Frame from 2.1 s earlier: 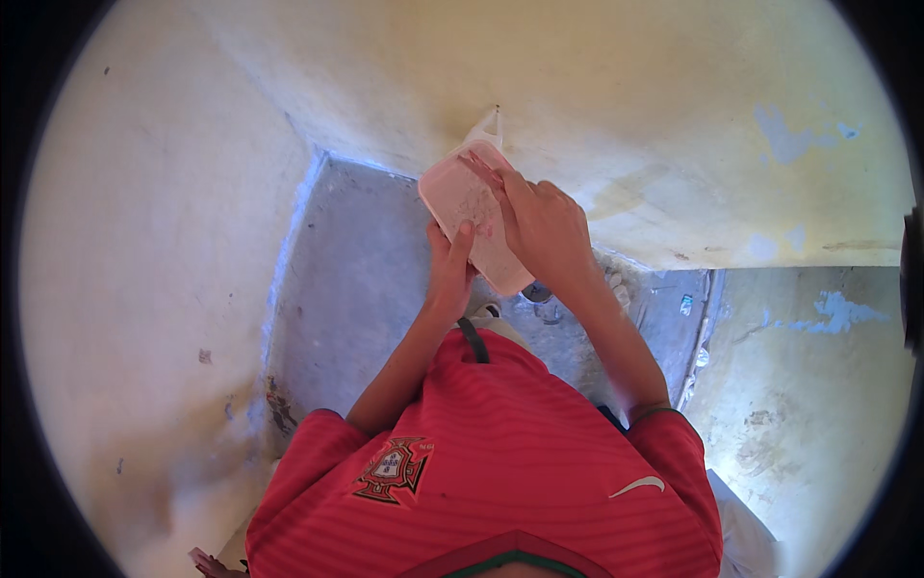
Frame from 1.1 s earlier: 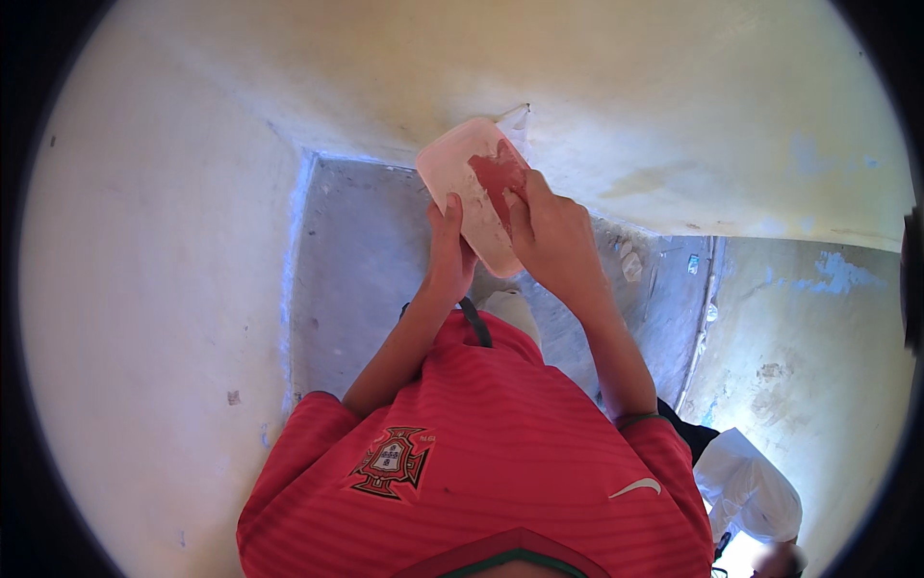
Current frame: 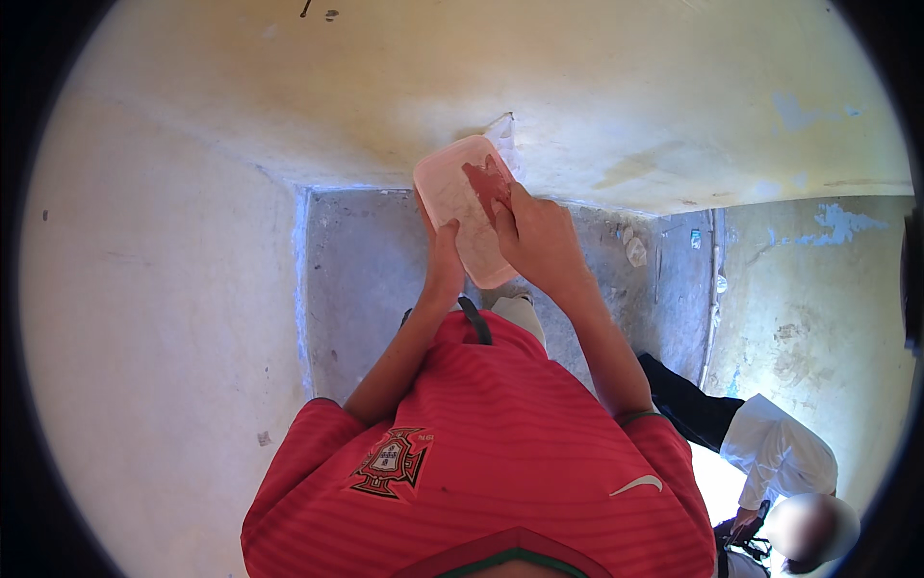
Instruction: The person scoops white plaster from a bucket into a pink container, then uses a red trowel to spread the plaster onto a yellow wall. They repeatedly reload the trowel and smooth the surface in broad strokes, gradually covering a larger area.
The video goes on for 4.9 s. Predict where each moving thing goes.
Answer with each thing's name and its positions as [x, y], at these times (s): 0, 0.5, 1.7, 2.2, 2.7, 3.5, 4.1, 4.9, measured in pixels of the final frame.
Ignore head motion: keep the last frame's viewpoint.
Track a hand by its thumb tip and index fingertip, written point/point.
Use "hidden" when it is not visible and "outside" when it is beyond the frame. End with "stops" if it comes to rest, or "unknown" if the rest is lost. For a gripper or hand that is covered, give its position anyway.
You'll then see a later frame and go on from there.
red plastic trowel: [489, 186] [494, 164] [471, 208] [467, 190] [447, 198] [465, 194] [478, 178] [464, 184]
left hand: [446, 219]/[441, 193] [455, 215]/[422, 177] [450, 229]/[416, 195] [446, 234]/[415, 197] [443, 228]/[412, 192] stops
right hand: [496, 211]/[510, 214] [499, 188]/[510, 189] [480, 221]/[490, 219] [471, 216]/[481, 204] [463, 214]/[474, 210] [468, 211]/[480, 211] [491, 199]/[502, 195] [477, 195]/[493, 198]

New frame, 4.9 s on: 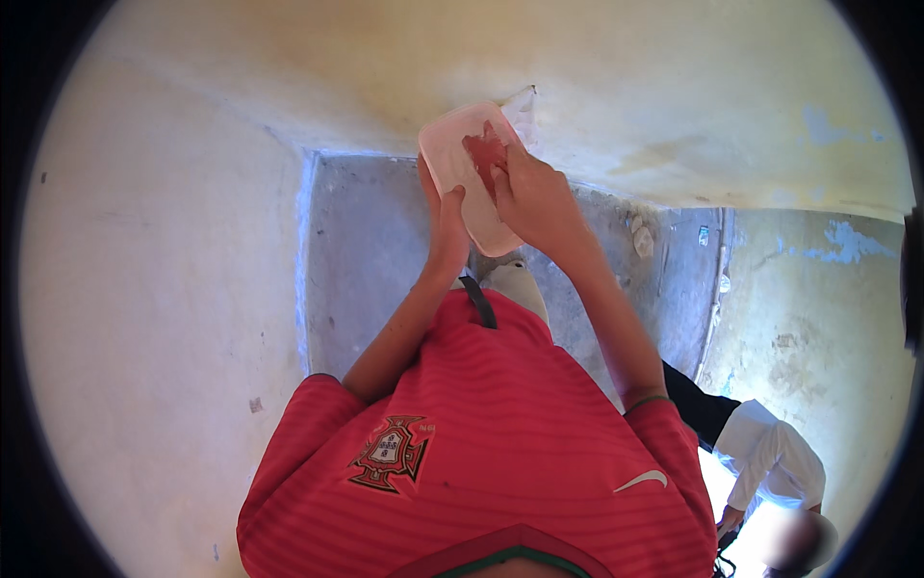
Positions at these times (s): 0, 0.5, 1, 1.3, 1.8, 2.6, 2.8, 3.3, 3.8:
red plastic trowel: [487, 155] [497, 184] [497, 158] [478, 179] [468, 167] [481, 147] [466, 183] [481, 141] [475, 158]
right hand: [499, 167]/[515, 171] [500, 191]/[515, 187] [504, 173]/[518, 172] [499, 192]/[508, 190] [482, 186]/[500, 184] [487, 173]/[501, 165] [479, 191]/[493, 180] [490, 165]/[505, 161] [481, 175]/[490, 165]

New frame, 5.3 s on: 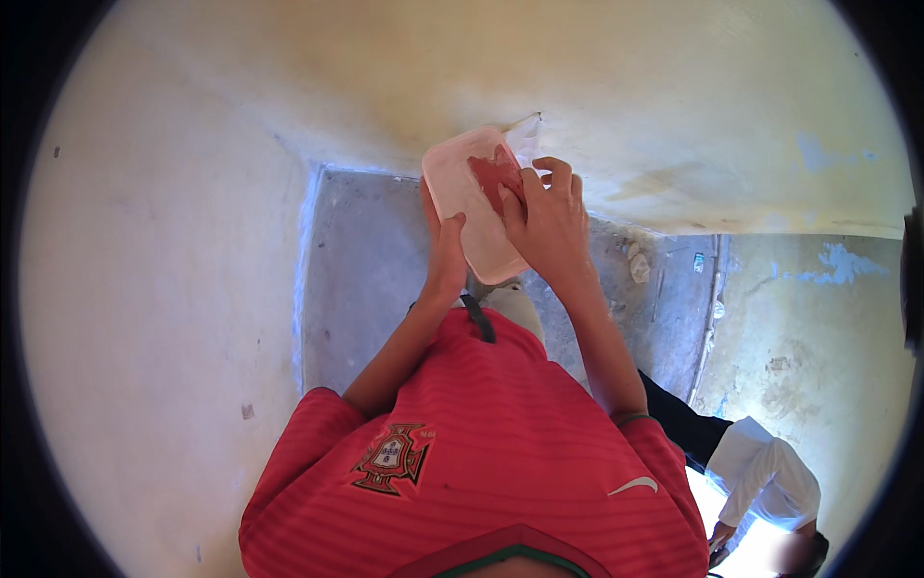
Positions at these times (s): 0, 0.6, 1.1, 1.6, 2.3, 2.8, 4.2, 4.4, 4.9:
pink plastic container: [479, 204] [515, 258] [502, 300] [495, 230] [494, 221] [485, 211] [518, 204] [494, 194] [429, 176]
red plastic trowel: [497, 176] [492, 217] [480, 274] [503, 226] [515, 188] [485, 211] [526, 184] [483, 173] [416, 178]
left hand: [458, 214]/[433, 176] [458, 172]/[491, 198] [481, 253]/[509, 260] [461, 228]/[481, 213] [474, 228]/[466, 211] [465, 230]/[462, 206] [496, 223]/[494, 194] [467, 212]/[471, 185] [402, 192]/[414, 168]
right hand: [511, 184]/[528, 183] [520, 217]/[517, 207] [503, 270]/[496, 262] [538, 234]/[530, 221] [523, 215]/[534, 210] [488, 222]/[499, 205] [526, 200]/[535, 191] [495, 183]/[507, 176] [426, 178]/[443, 173]

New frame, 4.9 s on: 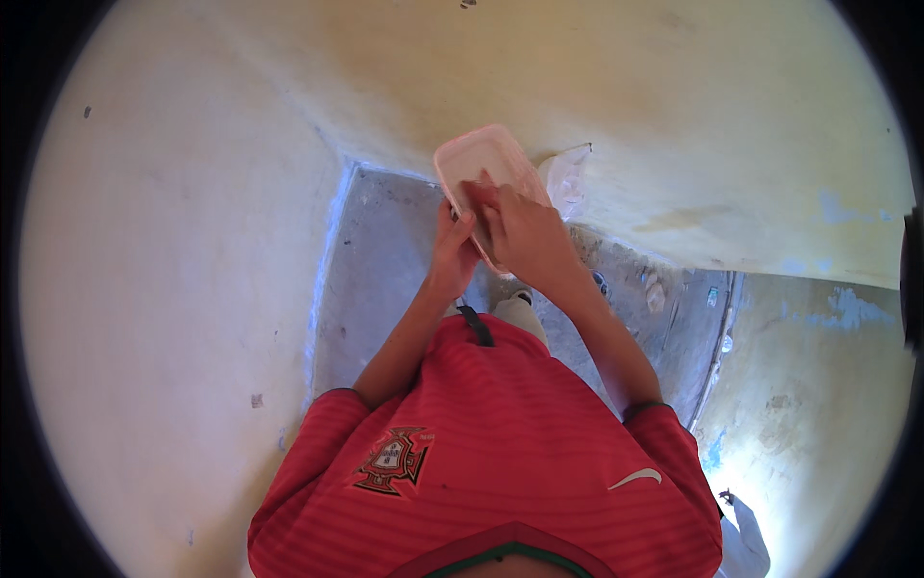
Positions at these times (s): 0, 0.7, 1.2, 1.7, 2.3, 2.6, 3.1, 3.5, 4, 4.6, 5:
pink plastic container: [489, 197] [489, 188] [498, 183] [512, 184] [516, 218] [480, 226] [460, 215] [468, 211] [466, 213] [470, 222] [476, 222]
red plastic trowel: [482, 198] [497, 168] [572, 183] [667, 128] [702, 15] hidden outside hidden outside outside [675, 26]
left hand: [465, 210]/[473, 186] [465, 196]/[466, 177] [462, 185]/[468, 169] [467, 195]/[488, 174] [472, 233]/[493, 206] [440, 241]/[461, 212] [423, 231]/[441, 200] [428, 228]/[445, 200] [426, 227]/[450, 200] [426, 238]/[452, 213] [437, 235]/[462, 208]
right hand: [492, 201]/[507, 196] [507, 176]/[521, 180] [587, 175]/[581, 178] [690, 141]/[677, 132] [709, 41]/outside unknown

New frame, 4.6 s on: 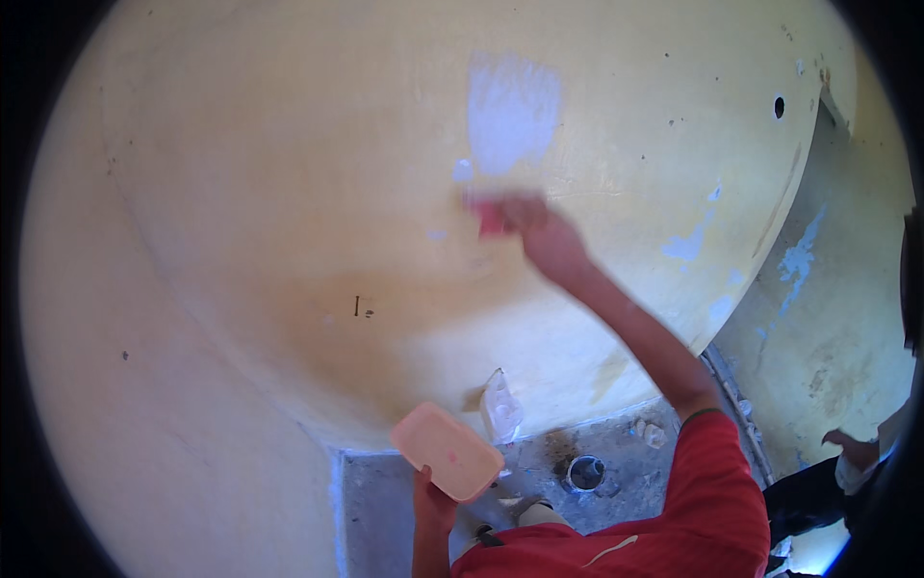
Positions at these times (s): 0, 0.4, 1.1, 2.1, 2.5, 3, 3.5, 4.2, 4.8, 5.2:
pink plastic container: [448, 451] [451, 449] [480, 424] [531, 433] [513, 434] [495, 435] [483, 447] [505, 428] [507, 435] [497, 436]
red plastic trowel: [500, 212] [503, 252] [543, 95] [541, 416] [519, 433] [497, 425] [525, 385] [559, 232] [546, 232] [590, 137]
left hand: [420, 470]/[433, 451] [426, 464]/[438, 444] [456, 441]/[457, 418] [535, 455]/[503, 439] [511, 459]/[486, 440] [481, 456]/[459, 441] [461, 466]/[463, 445] [483, 445]/[484, 427] [485, 453]/[486, 435] [474, 452]/[481, 433]
right hand: [517, 213]/[501, 188] [527, 238]/[507, 214] [546, 146]/[541, 110] [556, 419]/[548, 403] [528, 433]/[528, 421] [503, 414]/[501, 409] [544, 373]/[532, 369] [569, 241]/[560, 206] [565, 239]/[548, 212] [609, 164]/[596, 132]

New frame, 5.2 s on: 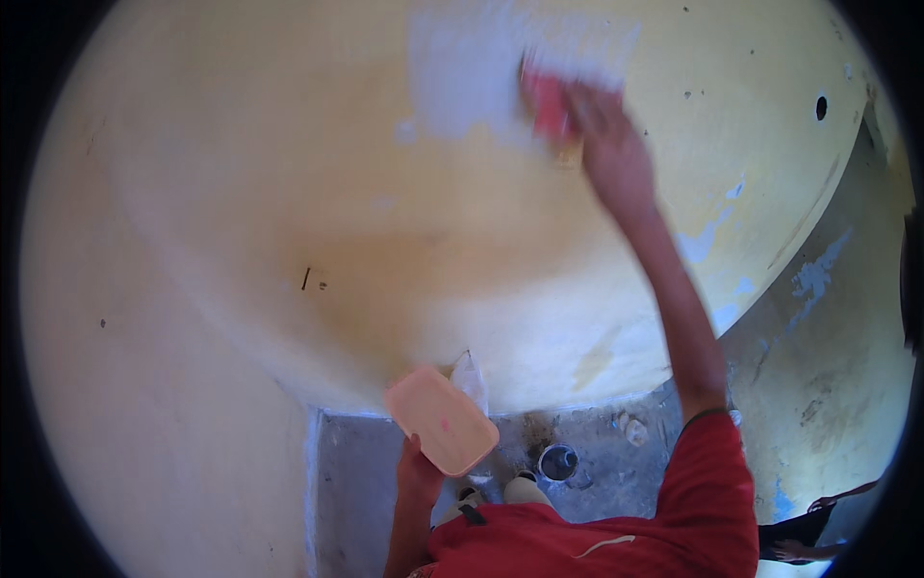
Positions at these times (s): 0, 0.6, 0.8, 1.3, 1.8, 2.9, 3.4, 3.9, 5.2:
red plastic trowel: [566, 101] [538, 164] [547, 185] [545, 209] [576, 233] [579, 235] [556, 239] [535, 238] [640, 44]
right hand: [589, 134]/[573, 95] [553, 192]/[544, 149] [571, 202]/[553, 162] [570, 227]/[559, 196] [601, 244]/[587, 206] [607, 239]/[596, 206] [583, 244]/[567, 208] [554, 245]/[543, 208] [658, 98]/[646, 61]

